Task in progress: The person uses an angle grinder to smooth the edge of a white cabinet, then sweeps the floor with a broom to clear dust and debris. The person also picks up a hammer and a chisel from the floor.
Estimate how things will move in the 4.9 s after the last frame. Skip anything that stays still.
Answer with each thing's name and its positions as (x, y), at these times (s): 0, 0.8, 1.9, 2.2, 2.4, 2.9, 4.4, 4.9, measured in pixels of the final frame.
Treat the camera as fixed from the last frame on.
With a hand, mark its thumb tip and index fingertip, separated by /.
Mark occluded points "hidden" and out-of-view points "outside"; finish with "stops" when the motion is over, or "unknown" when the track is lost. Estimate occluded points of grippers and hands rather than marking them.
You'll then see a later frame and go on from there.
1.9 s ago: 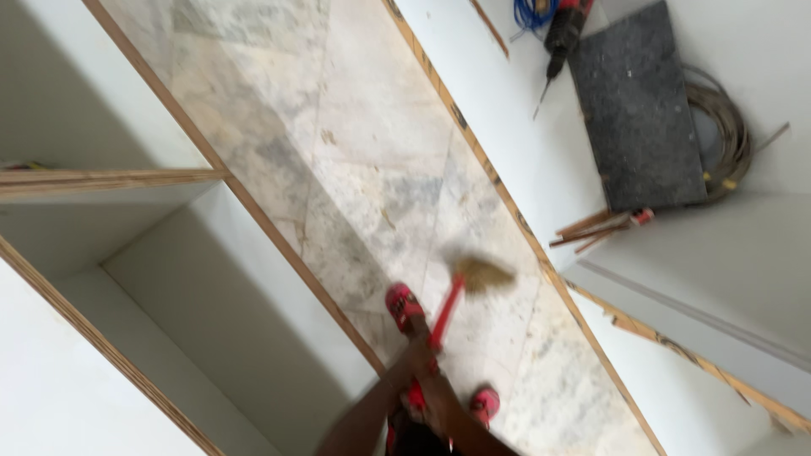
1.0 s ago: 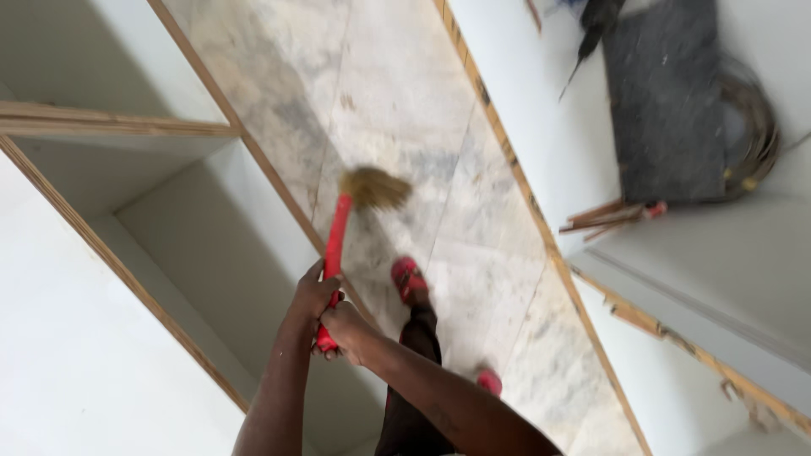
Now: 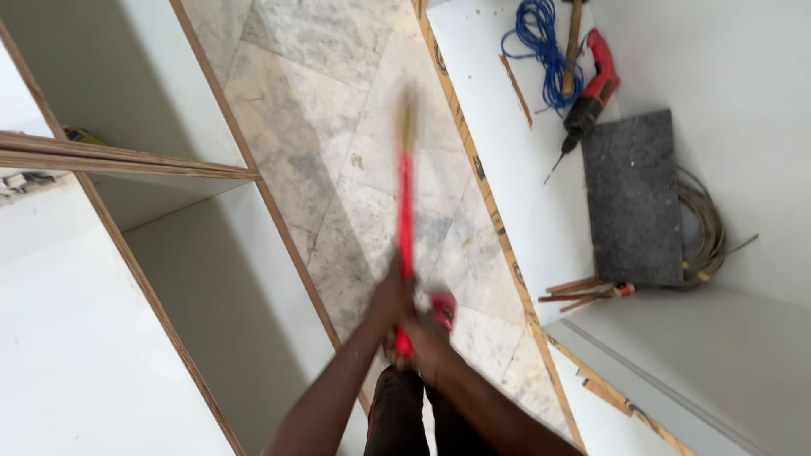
grass broom with red handle: (405, 215) (331, 12) (296, 139) (295, 50) (350, 183) (292, 8) outside outside
left hand: (415, 278)/(395, 247) (384, 102)/(373, 98) (365, 127)/(378, 127) (390, 50)/(402, 57) (431, 134)/(441, 129) (379, 13)/(395, 20) (344, 4)/(358, 12) outside
right hand: (394, 304)/(387, 315) (372, 119)/(378, 127) (370, 136)/(361, 126) (418, 61)/(392, 39) (444, 112)/(416, 114) (389, 11)/outside outside outside

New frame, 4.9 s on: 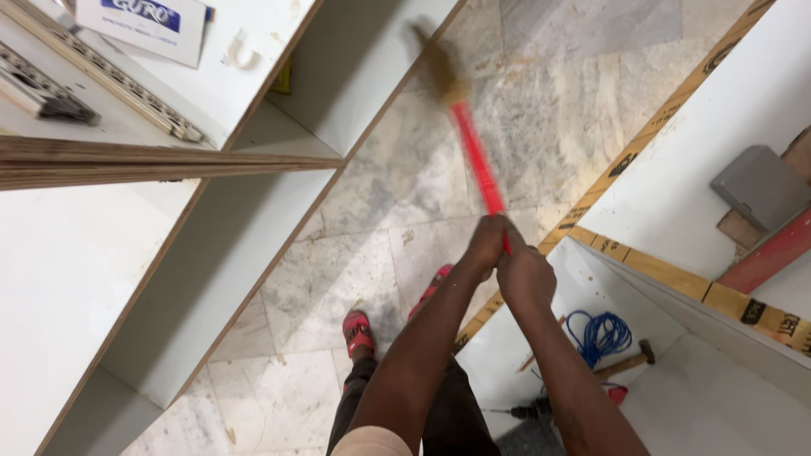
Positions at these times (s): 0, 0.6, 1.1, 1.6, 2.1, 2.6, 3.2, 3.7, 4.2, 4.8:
grass broom with red handle: (471, 146) (470, 280) (507, 169) (581, 41) (527, 142) (659, 29) (447, 243) (598, 13) (522, 120) (528, 208)
left hand: (503, 223)/(508, 234) (523, 307)/(539, 316) (557, 240)/(570, 247) (577, 133)/(584, 148) (574, 183)/(597, 193) (635, 149)/(629, 152) (442, 259)/(431, 260) (532, 114)/(516, 103) (488, 137)/(476, 144) (474, 233)/(472, 222)
right hand: (504, 256)/(509, 232) (532, 341)/(528, 325) (577, 275)/(570, 243) (592, 147)/(591, 129) (619, 177)/(603, 176) (600, 187)/(628, 177) (399, 260)/(403, 259) (523, 92)/(505, 98) (473, 107)/(467, 109) (488, 197)/(476, 198)

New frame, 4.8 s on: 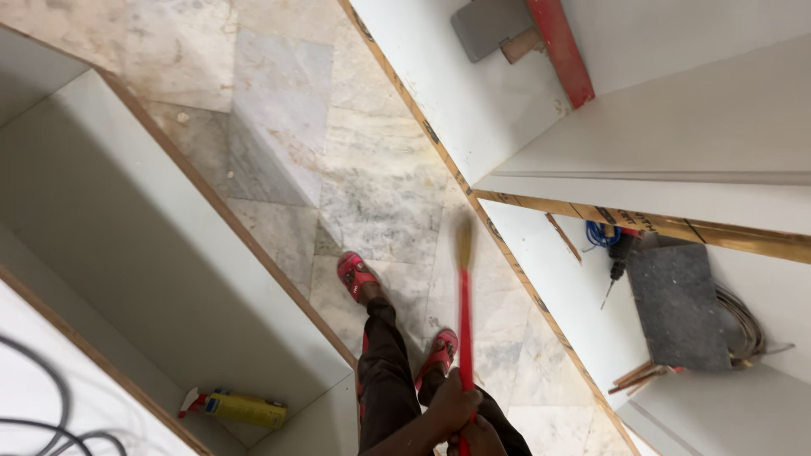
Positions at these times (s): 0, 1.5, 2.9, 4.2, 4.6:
grass broom with red handle: (465, 323) (445, 189) (446, 212) (427, 279) (359, 219)
left hand: (474, 383)/(461, 365) (450, 261)/(434, 233) (453, 308)/(433, 276) (420, 327)/(416, 302) (384, 318)/(360, 282)
right hand: (452, 380)/(448, 383) (429, 274)/(422, 278) (441, 321)/(436, 320) (393, 336)/(388, 345) (375, 327)/(376, 318)

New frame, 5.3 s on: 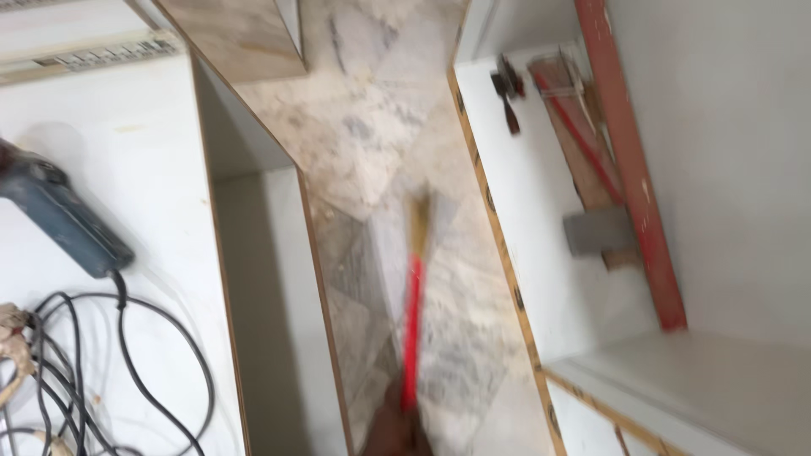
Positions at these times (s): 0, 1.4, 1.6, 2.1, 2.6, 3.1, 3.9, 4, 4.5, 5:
grass broom with red handle: (413, 310) (477, 210) (525, 248) (481, 143) (469, 180) (378, 179) (421, 207) (391, 202) (426, 318) (363, 232)
left hand: (418, 412)/(402, 374) (492, 281)/(475, 254) (503, 295)/(493, 275) (492, 196)/(472, 183) (492, 238)/(469, 220) (430, 231)/(406, 224) (437, 246)/(421, 239) (420, 243)/(401, 239) (503, 292)/(510, 300) (429, 222)/(441, 225)
right hand: (382, 365)/(379, 379) (481, 292)/(475, 300) (483, 298)/(476, 310) (483, 212)/(480, 219) (484, 240)/(482, 247) (429, 245)/(426, 248) (431, 256)/(428, 264) (415, 258)/(414, 268) (505, 302)/(514, 300) (432, 235)/(448, 234)

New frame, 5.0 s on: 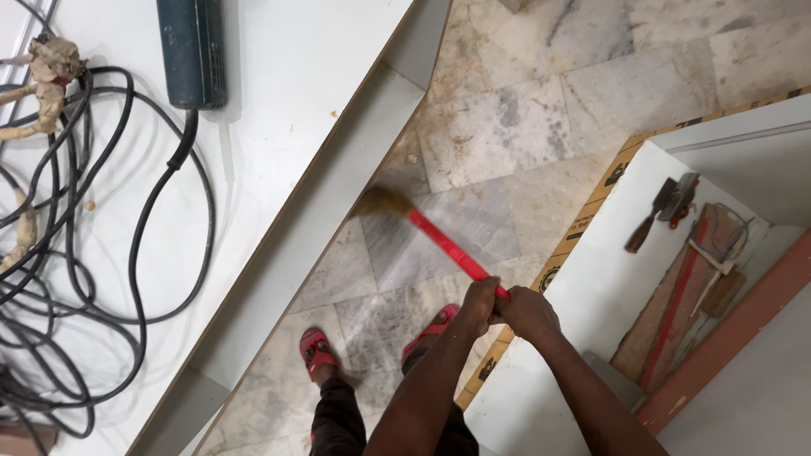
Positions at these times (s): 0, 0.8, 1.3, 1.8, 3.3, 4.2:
grass broom with red handle: (435, 234) (454, 301) (473, 265) (529, 224) (510, 168) (525, 115)
left hand: (494, 281)/(501, 294) (527, 324)/(532, 327) (573, 326)/(575, 335) (599, 269)/(605, 280) (504, 215)/(495, 223) (519, 162)/(502, 156)
right hand: (491, 310)/(504, 321) (535, 347)/(544, 350) (589, 364)/(594, 355) (612, 304)/(624, 302) (485, 220)/(477, 229) (509, 170)/(503, 179)

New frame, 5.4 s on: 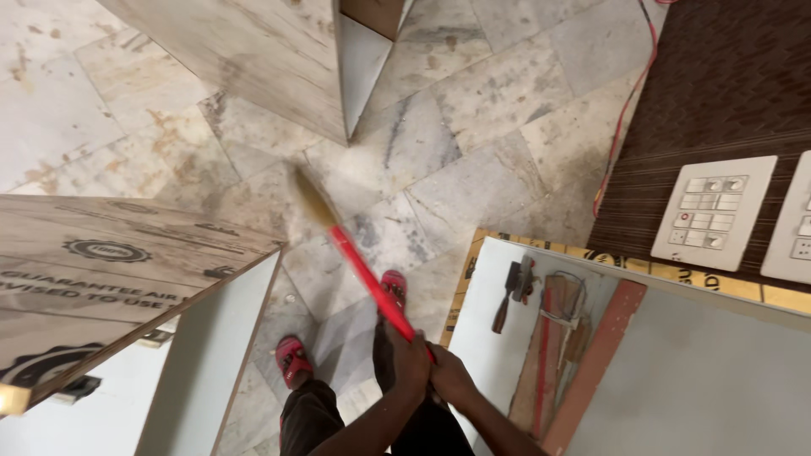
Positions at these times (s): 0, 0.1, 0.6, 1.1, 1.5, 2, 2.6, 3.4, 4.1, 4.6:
grass broom with red handle: (361, 270) (423, 265) (340, 244) (353, 288) (298, 340) (306, 166) (265, 376) (376, 295) (139, 163) (275, 189)
left hand: (420, 330)/(389, 314) (452, 337)/(426, 311) (368, 289)/(358, 278) (445, 282)/(463, 279) (352, 301)/(370, 296) (406, 150)/(412, 152) (335, 332)/(348, 328) (438, 268)/(469, 267) (239, 150)/(250, 140) (308, 141)/(316, 116)
right hand: (423, 355)/(416, 354) (447, 353)/(439, 355) (369, 299)/(367, 311) (450, 308)/(463, 295) (374, 318)/(349, 306) (418, 167)/(384, 147) (328, 350)/(322, 349) (444, 297)/(431, 279) (224, 156)/(206, 147) (292, 137)/(293, 140)

